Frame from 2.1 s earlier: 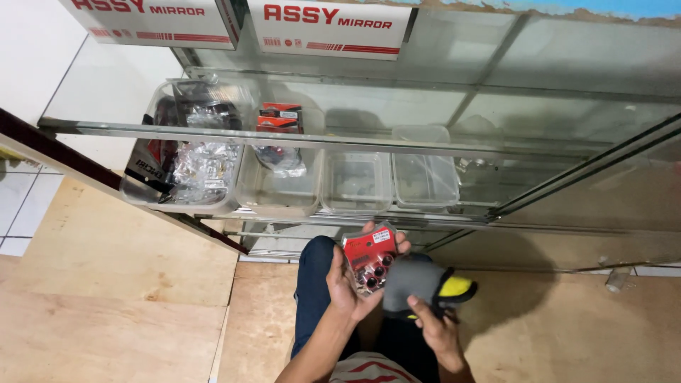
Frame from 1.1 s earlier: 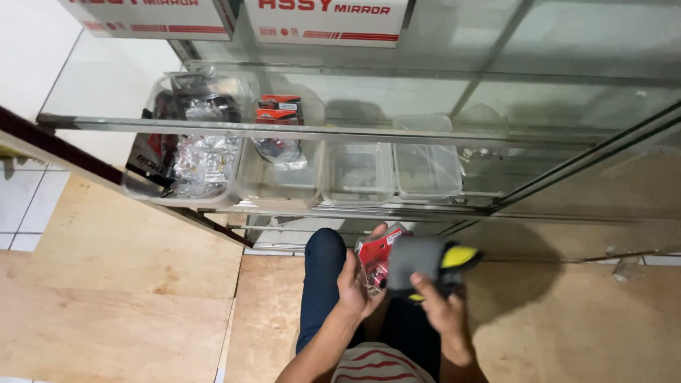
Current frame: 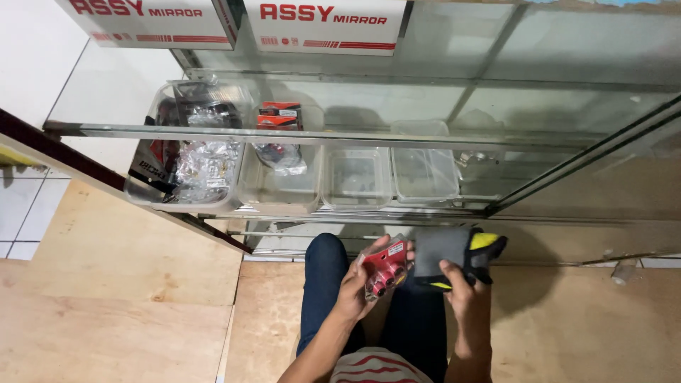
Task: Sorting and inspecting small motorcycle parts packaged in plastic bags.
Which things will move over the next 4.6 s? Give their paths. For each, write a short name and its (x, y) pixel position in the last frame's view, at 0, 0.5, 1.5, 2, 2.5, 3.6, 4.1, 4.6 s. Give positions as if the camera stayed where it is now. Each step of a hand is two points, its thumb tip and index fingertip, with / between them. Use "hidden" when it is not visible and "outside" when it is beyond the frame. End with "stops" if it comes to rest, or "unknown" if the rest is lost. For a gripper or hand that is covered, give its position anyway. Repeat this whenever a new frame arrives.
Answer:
red blister pack of small parts: (385, 267) (379, 254) (362, 251) (360, 250) (360, 250) (376, 262) (382, 268) (389, 274)
grey and yellow cloth: (453, 255) (413, 280) (409, 300) (387, 300) (396, 303) (423, 265) (435, 267) (437, 270)
left hand: (359, 269)/(390, 235) (351, 249)/(389, 231) (325, 241)/(360, 211) (321, 241)/(356, 211) (322, 240)/(355, 209) (353, 258)/(384, 227) (357, 268)/(394, 237) (379, 280)/(405, 245)
right hand: (446, 264)/(451, 259) (407, 299)/(408, 301) (402, 319)/(400, 306) (388, 319)/(387, 306) (392, 325)/(395, 323) (413, 277)/(413, 281) (422, 283)/(426, 290) (433, 288)/(444, 277)

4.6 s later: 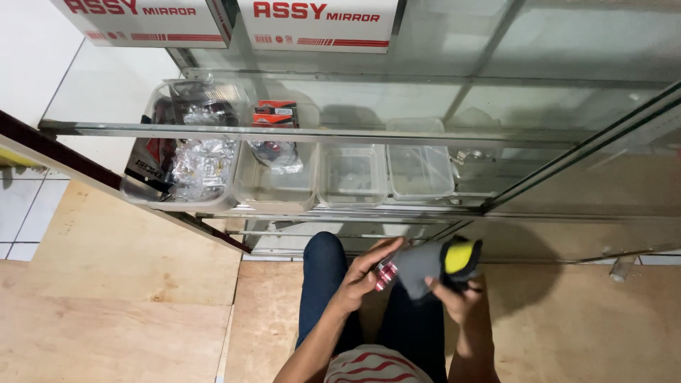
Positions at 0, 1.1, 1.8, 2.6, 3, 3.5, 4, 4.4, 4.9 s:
red blister pack of small parts: (384, 271) (359, 246) (371, 251) (372, 248) (384, 248) (390, 251) (381, 276) (377, 256) (362, 245)
grey and yellow cloth: (433, 267) (409, 279) (433, 276) (393, 293) (399, 286) (397, 289) (425, 271) (432, 262) (412, 279)
left hand: (374, 278)/(400, 243) (319, 230)/(364, 209) (335, 233)/(375, 214) (336, 239)/(374, 215) (351, 245)/(391, 226) (360, 245)/(400, 229) (373, 255)/(405, 238) (358, 246)/(383, 220) (334, 242)/(355, 211)
right hand: (429, 286)/(440, 275) (407, 292)/(417, 279) (427, 289)/(437, 272) (391, 313)/(399, 292) (403, 289)/(404, 279) (401, 298)/(408, 285) (425, 282)/(431, 277) (428, 270)/(434, 272) (407, 290)/(409, 282)

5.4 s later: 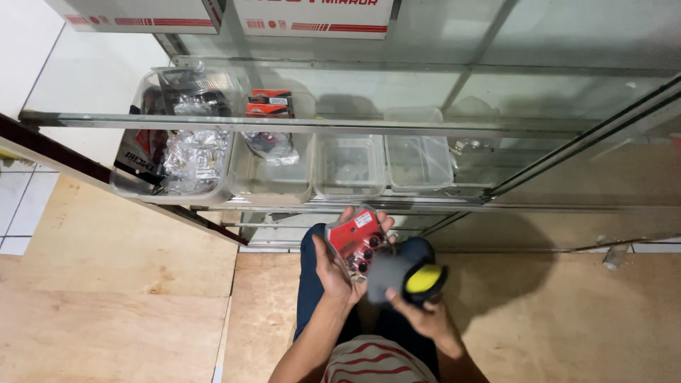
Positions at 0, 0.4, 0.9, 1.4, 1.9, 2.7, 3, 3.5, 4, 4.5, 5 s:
red blister pack of small parts: (358, 243) (355, 242) (365, 238) (377, 236) (382, 239) (378, 259) (390, 269) (387, 266) (372, 252) (376, 253) (369, 254)
grey and yellow cloth: (402, 279) (410, 268) (390, 272) (402, 270) (397, 279) (441, 262) (441, 258) (438, 255) (433, 271) (442, 276) (426, 267)
left hand: (313, 238)/(352, 207) (310, 237)/(349, 206) (329, 250)/(362, 216) (342, 252)/(378, 219) (345, 244)/(384, 223) (364, 252)/(388, 222) (393, 280)/(405, 246) (385, 275)/(403, 240) (353, 239)/(377, 210) (337, 232)/(381, 209) (334, 240)/(376, 214)
right hand: (398, 287)/(406, 273) (403, 286)/(398, 278) (382, 282)/(384, 274) (396, 275)/(399, 266) (387, 291)/(401, 272) (429, 273)/(442, 255) (433, 267)/(443, 258) (430, 267)/(442, 260) (426, 287)/(431, 264) (423, 295)/(448, 281) (417, 286)/(421, 274)

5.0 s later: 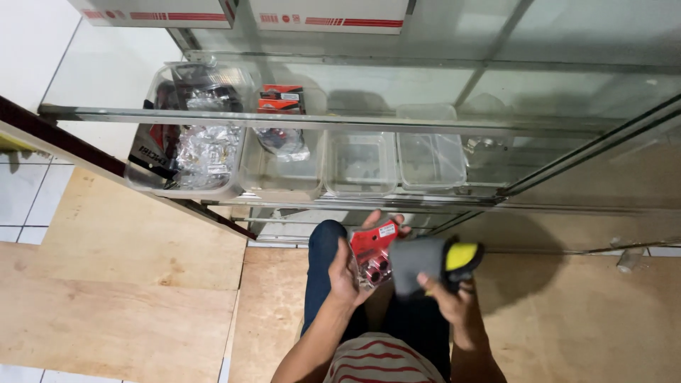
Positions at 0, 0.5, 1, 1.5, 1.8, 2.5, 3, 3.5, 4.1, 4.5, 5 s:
red blister pack of small parts: (373, 251) (384, 258) (383, 260) (383, 274) (372, 274) (281, 148) (275, 147) stops
grey and yellow cloth: (431, 265) (441, 242) (431, 250) (439, 265) (436, 280) (408, 290) (408, 289) (408, 287) (411, 283) (414, 282) (411, 263)
small clear bag with yellow part: hidden hidden hidden hidden hidden hidden hidden hidden (179, 150) (222, 197) (326, 243)
left hand: (339, 237)/(381, 212) (358, 243)/(393, 220) (364, 244)/(397, 227) (376, 257)/(398, 238) (367, 279)/(368, 274) (281, 149)/(267, 120) (266, 142)/(254, 116) (186, 150)/(187, 149) (168, 153)/(171, 155) (219, 201)/(216, 188) (335, 252)/(323, 227)
right hand: (422, 285)/(426, 272) (429, 256)/(430, 256) (426, 258)/(428, 259) (436, 275)/(439, 262) (439, 298)/(425, 289) (396, 298)/(402, 297) (397, 296)/(405, 292) (396, 296)/(405, 295) (398, 293)/(408, 288) (405, 288)/(412, 286) (409, 280)/(401, 273)

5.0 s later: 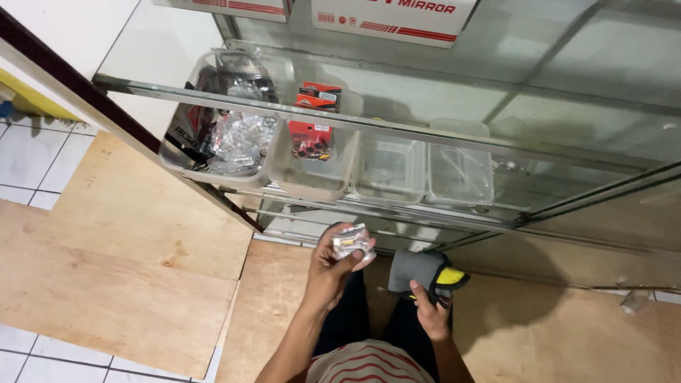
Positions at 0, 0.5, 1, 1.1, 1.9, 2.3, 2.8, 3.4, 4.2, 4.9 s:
grey and yellow cloth: (425, 274) (397, 287) (425, 288) (441, 274) (439, 280) (433, 283) (451, 279) (419, 292) (446, 272) (419, 289)
small clear bag with yellow part: (351, 244) (382, 243) (393, 246) (395, 249) (401, 252) (404, 252) (406, 256) (409, 252) (408, 263) (409, 251)
left hand: (359, 253)/(350, 227) (367, 241)/(384, 230) (374, 245)/(394, 236) (376, 247)/(396, 236) (382, 252)/(405, 236) (386, 249)/(408, 241) (389, 251)/(411, 241) (389, 255)/(413, 240) (394, 260)/(417, 247) (393, 255)/(412, 242)
right hand: (419, 292)/(413, 283) (392, 303)/(400, 293) (411, 302)/(414, 295) (422, 290)/(422, 281) (424, 293)/(422, 291) (424, 302)/(425, 296) (438, 289)/(439, 283) (419, 306)/(421, 295) (437, 282)/(434, 283) (414, 299)/(422, 298)

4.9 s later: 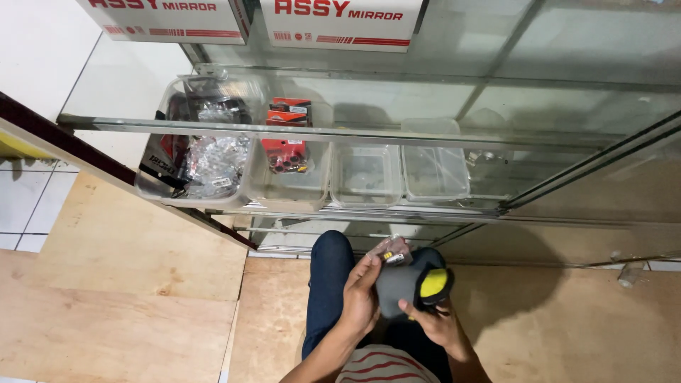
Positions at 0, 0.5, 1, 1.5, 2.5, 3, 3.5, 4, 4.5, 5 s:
grey and yellow cloth: (411, 288) (416, 291) (445, 266) (443, 272) (407, 292) (412, 288) (409, 276) (410, 270) (417, 272) (408, 285)
small clear bag with yellow part: (392, 252) (395, 252) (391, 260) (388, 257) (389, 249) (388, 251) (378, 259) (377, 261) (376, 253) (378, 249)
right hand: (406, 299)/(415, 297) (412, 299)/(417, 282) (430, 280)/(441, 282) (432, 278)/(435, 282) (400, 295)/(407, 279) (404, 290)/(411, 275) (401, 282)/(411, 264) (403, 276)/(413, 257) (407, 275)/(420, 258) (403, 287)/(411, 271)

